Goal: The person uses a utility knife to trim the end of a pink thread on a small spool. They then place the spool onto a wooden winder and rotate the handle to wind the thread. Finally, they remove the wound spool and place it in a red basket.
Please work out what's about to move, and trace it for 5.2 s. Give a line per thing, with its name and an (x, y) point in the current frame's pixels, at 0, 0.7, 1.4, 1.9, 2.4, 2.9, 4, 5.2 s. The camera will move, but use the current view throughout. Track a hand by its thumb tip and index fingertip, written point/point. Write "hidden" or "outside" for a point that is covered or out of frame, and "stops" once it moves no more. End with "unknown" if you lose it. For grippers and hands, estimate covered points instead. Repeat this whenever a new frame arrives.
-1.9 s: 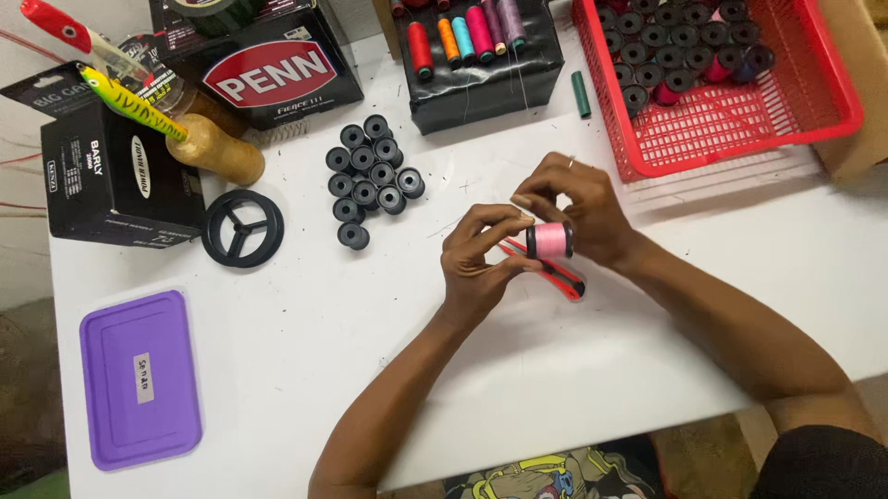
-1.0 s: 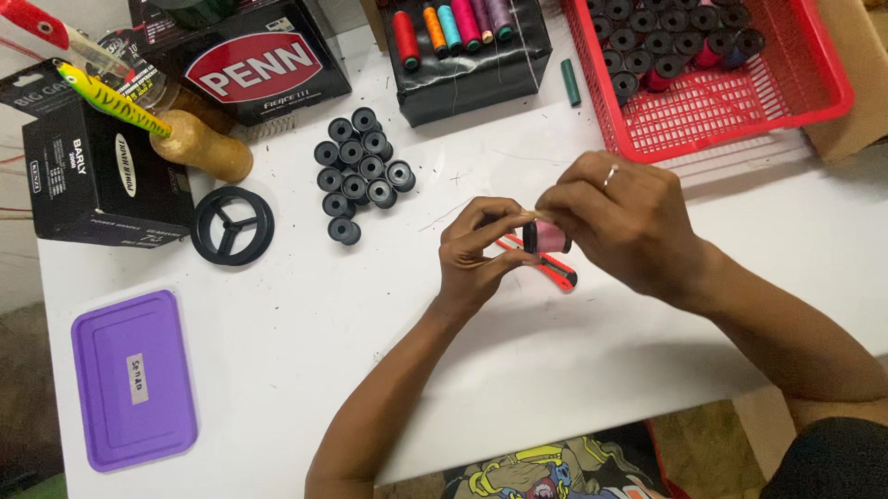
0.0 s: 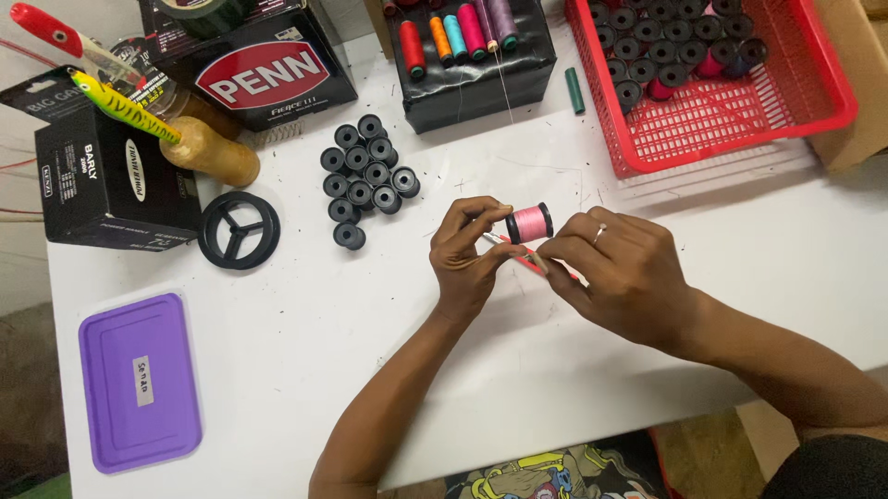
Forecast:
small black spool of pink thread: (529, 223) (522, 221) (542, 243) (507, 209) (528, 227) (525, 224) (556, 237) (547, 231)
left hand: (528, 248)/(509, 207) (518, 239)/(503, 210) (535, 264)/(521, 225) (506, 233)/(485, 195) (529, 253)/(512, 212) (524, 247)/(507, 206) (540, 250)/(535, 225) (545, 264)/(517, 210)
right hand: (541, 251)/(546, 252) (549, 273)/(561, 279) (525, 144)/(538, 144) (516, 271)/(520, 268) (525, 229)/(540, 223) (508, 208)/(514, 205) (533, 200)/(544, 198) (561, 242)/(542, 253)

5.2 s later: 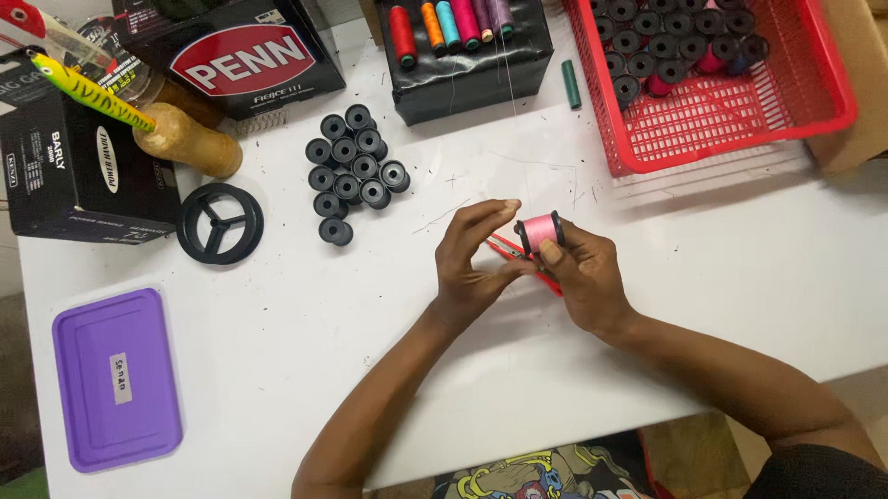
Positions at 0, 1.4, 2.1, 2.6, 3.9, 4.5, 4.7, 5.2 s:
small black spool of pink thread: (540, 231) (550, 247) (529, 212) (540, 235) (530, 229) (521, 218) (528, 228) (516, 219)
left hand: (537, 267)/(510, 211) (535, 264)/(530, 225) (522, 233)/(509, 195) (535, 254)/(523, 212) (528, 246)/(511, 211) (519, 233)/(501, 202) (529, 243)/(514, 211) (517, 238)/(497, 205)
right hand: (554, 243)/(534, 253) (531, 164)/(532, 166) (544, 246)/(548, 251) (524, 168)/(525, 171) (525, 182)/(523, 184) (535, 262)/(540, 263) (534, 213)/(540, 215) (510, 205)/(513, 201)

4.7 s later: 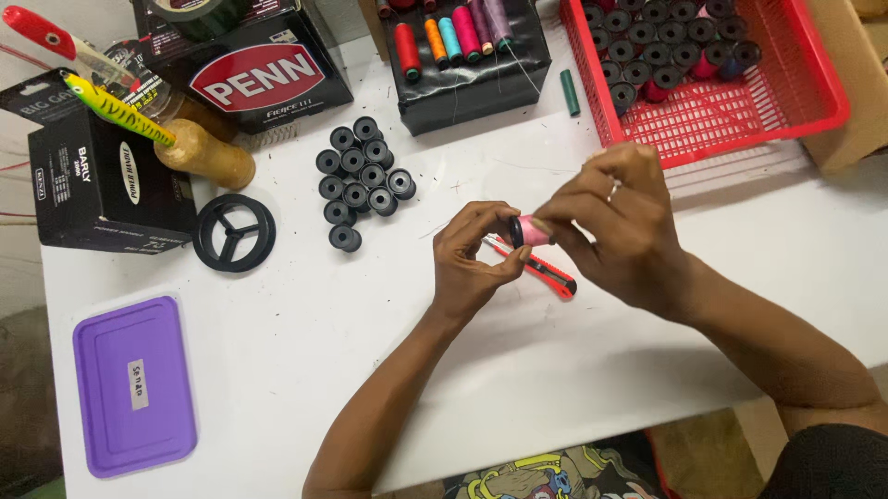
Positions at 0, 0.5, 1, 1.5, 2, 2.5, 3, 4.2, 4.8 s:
small black spool of pink thread: (531, 230) (519, 221) (517, 215) (530, 227) (517, 217) (526, 222) (538, 236) (548, 242) (538, 237)
left hand: (532, 244)/(517, 213) (520, 239)/(501, 208) (515, 227)/(501, 201) (529, 240)/(514, 211) (516, 230)/(499, 205) (527, 237)/(508, 209) (539, 253)/(523, 223) (529, 247)/(531, 240) (527, 241)/(533, 243)
right hand: (536, 214)/(542, 215) (513, 209)/(516, 205) (538, 259)/(542, 261) (525, 188)/(532, 192) (520, 222)/(522, 222) (546, 244)/(554, 248) (530, 185)/(532, 190) (539, 196)/(549, 200) (551, 253)/(536, 244)

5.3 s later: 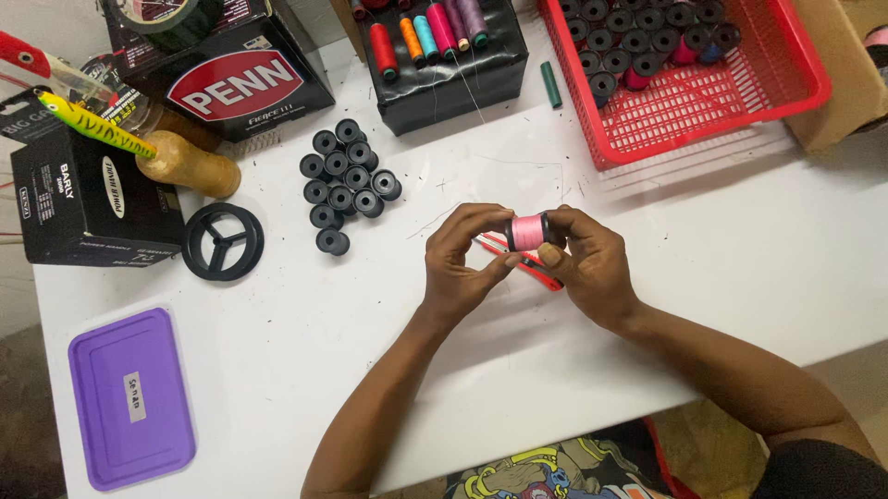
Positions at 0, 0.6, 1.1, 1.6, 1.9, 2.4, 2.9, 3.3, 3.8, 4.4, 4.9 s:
small black spool of pink thread: (527, 231) (515, 220) (528, 237) (526, 233) (512, 216) (525, 228) (523, 231) (511, 216) (525, 229) (516, 219) (535, 235)
left hand: (521, 253)/(506, 214) (514, 240)/(494, 206) (525, 247)/(511, 220) (519, 251)/(504, 216) (508, 232)/(490, 203) (522, 245)/(504, 210) (519, 248)/(503, 213) (508, 230)/(491, 202) (521, 241)/(507, 217) (508, 239)/(494, 206) (527, 258)/(519, 220)
right hand: (539, 245)/(532, 228) (532, 267)/(537, 268) (527, 209)/(535, 217) (518, 201)/(515, 203) (516, 252)/(518, 250) (530, 209)/(540, 211) (509, 191)/(509, 192) (521, 258)/(522, 255) (526, 196)/(536, 202) (514, 234)/(512, 231) (531, 239)/(541, 242)

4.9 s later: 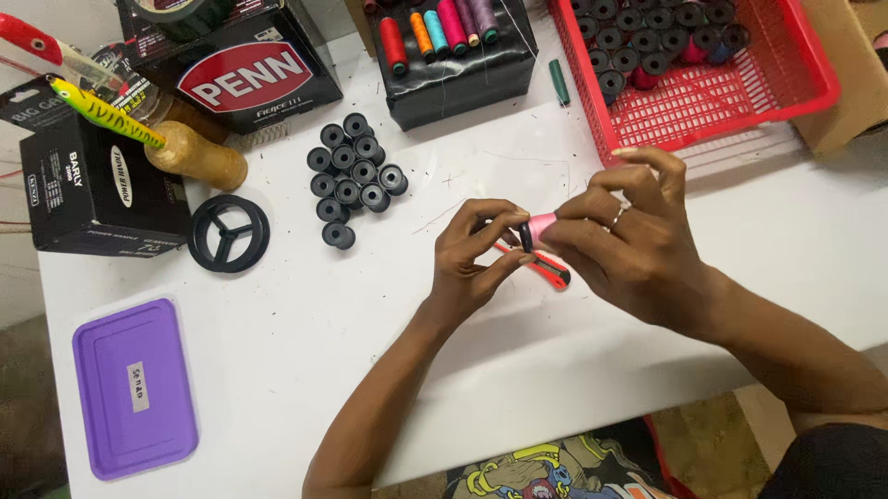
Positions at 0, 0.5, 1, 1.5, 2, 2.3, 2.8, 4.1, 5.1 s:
small black spool of pink thread: (541, 230) (542, 235) (530, 220) (547, 237) (524, 217) (540, 227) (550, 242) (548, 240) (545, 236)
left hand: (533, 253)/(526, 215) (530, 256)/(521, 216) (521, 242)/(510, 207) (527, 253)/(524, 225) (511, 239)/(503, 205) (527, 249)/(521, 218) (535, 254)/(528, 228) (531, 250)/(527, 227) (533, 251)/(537, 232)
right hand: (538, 234)/(548, 236) (518, 203)/(516, 203) (540, 257)/(542, 256) (526, 180)/(538, 182) (519, 256)/(523, 252) (550, 255)/(552, 257) (524, 188)/(534, 192) (525, 182)/(541, 184) (544, 234)/(554, 233)

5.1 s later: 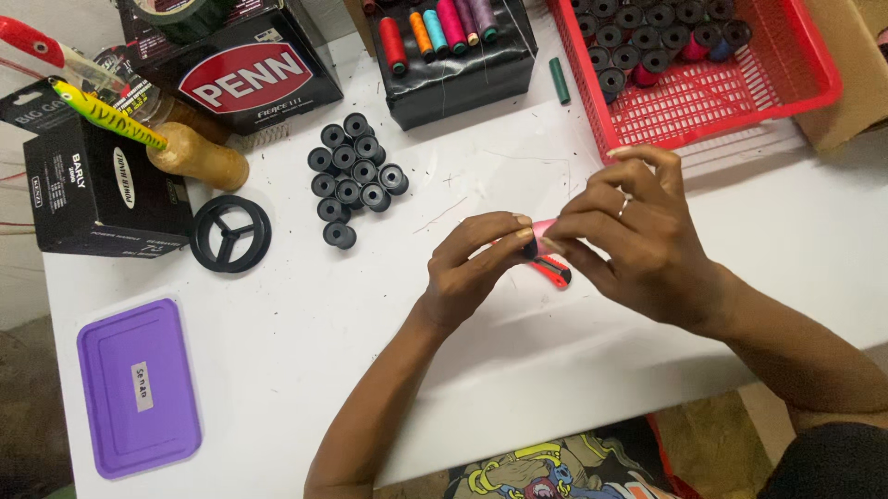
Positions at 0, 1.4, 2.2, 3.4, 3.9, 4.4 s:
small black spool of pink thread: (544, 236) (557, 255) (532, 231) (500, 211) (517, 229) (507, 223)
left hand: (532, 251)/(535, 232) (542, 262)/(546, 254) (534, 246)/(517, 204) (507, 229)/(479, 199) (520, 240)/(500, 219) (511, 239)/(489, 211)
right hand: (542, 233)/(552, 232) (538, 214)/(543, 214) (524, 215)/(528, 213) (522, 246)/(531, 246) (512, 195)/(525, 198) (500, 205)/(504, 206)

